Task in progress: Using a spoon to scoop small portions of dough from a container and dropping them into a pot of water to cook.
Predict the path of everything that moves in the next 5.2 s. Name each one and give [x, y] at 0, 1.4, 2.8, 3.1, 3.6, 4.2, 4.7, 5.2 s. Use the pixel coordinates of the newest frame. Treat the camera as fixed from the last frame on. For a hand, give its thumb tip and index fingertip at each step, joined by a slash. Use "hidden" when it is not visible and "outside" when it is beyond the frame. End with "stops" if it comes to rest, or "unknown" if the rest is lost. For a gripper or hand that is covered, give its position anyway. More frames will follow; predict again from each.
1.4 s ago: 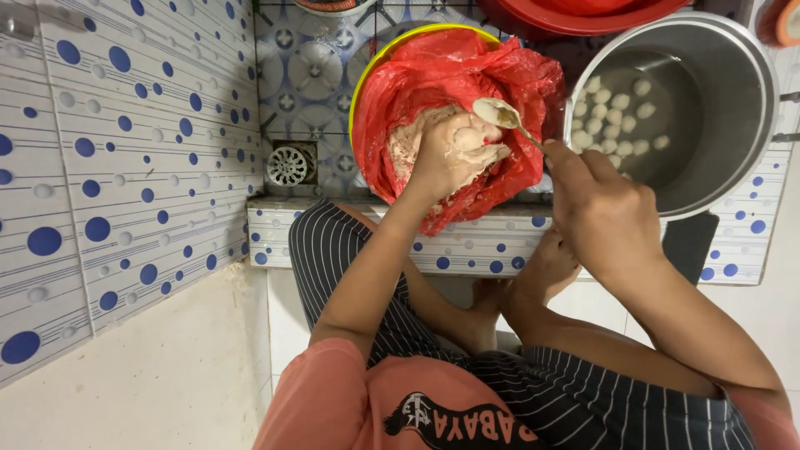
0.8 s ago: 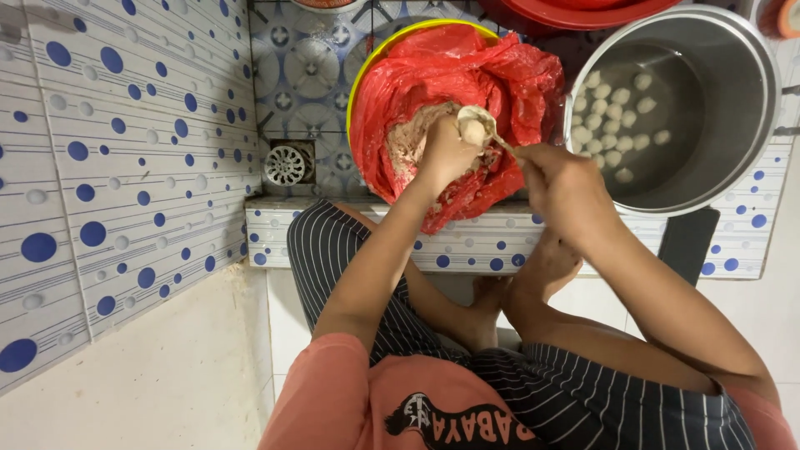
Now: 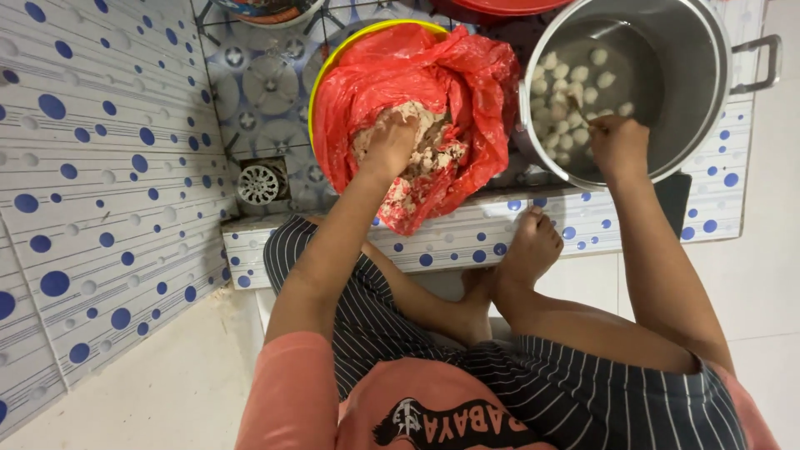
metal spoon: [581, 110] [588, 99] [586, 94] [586, 94] [586, 95] [586, 92] [586, 89] [552, 89]
left hand: [394, 144]/[410, 123] [401, 134]/[395, 129] [435, 141]/[427, 130] [433, 147]/[419, 129] [436, 148]/[430, 132] [415, 130]/[427, 124] [434, 156]/[425, 130] [441, 147]/[431, 137]
right hand: [600, 130]/[590, 123] [614, 130]/[608, 123] [608, 127]/[605, 123] [609, 126]/[607, 122] [609, 126]/[605, 122] [608, 125]/[605, 121] [608, 124]/[606, 119] [583, 129]/[580, 123]

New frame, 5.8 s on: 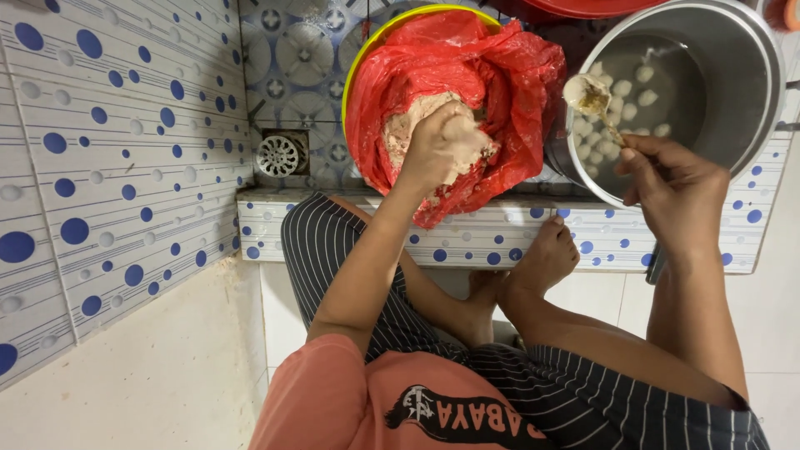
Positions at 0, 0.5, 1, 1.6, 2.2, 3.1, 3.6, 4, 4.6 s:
metal spoon: [600, 109] [522, 121] [489, 139] [526, 140] [629, 120] [495, 183] [476, 210] [478, 203] [479, 201]
small pale dough ball: [458, 129] [464, 135] [459, 131] [513, 128] [620, 109] hidden hidden hidden hidden
left hand: [480, 136]/[475, 129] [502, 154]/[491, 132] [498, 145]/[485, 140] [475, 135]/[468, 133] [461, 137]/[445, 135] [497, 147]/[493, 129] [448, 131]/[432, 126] [438, 118]/[441, 121] [459, 139]/[438, 111]
right hand: [626, 152]/[625, 142] [569, 168]/[560, 145] [537, 172]/[522, 159] [561, 171]/[555, 159] [647, 151]/[634, 140] [519, 202]/[510, 196] [510, 225]/[500, 222] [514, 217]/[503, 213] [515, 218]/[505, 211]

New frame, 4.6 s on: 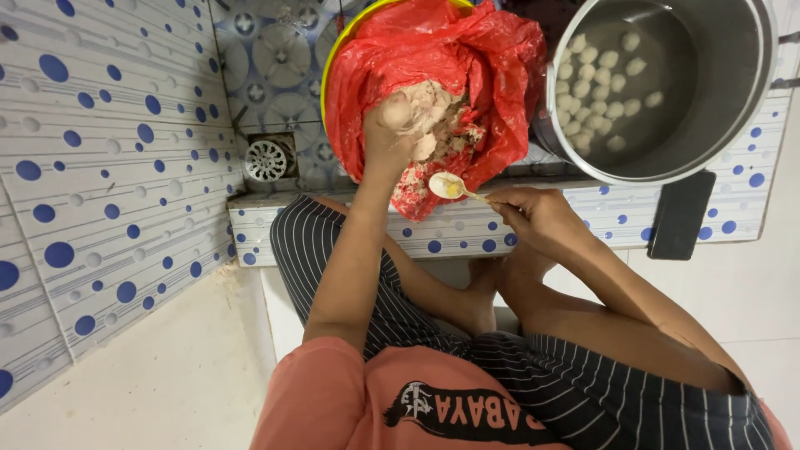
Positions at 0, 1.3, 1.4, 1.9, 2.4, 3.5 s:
metal spoon: [460, 190] [459, 190] [458, 190] [460, 190] [461, 190] [463, 114]
small pale dough ball: [396, 112] [410, 119] [414, 119] [414, 123] [409, 125] [438, 127]
left hand: [436, 129]/[411, 102] [452, 119]/[440, 104] [454, 122]/[437, 106] [443, 114]/[439, 109] [453, 127]/[436, 126] [473, 131]/[461, 124]
right hand: [497, 205]/[486, 198] [495, 206]/[486, 201] [495, 207]/[486, 202] [497, 205]/[486, 200] [495, 206]/[487, 201] [521, 151]/[504, 140]

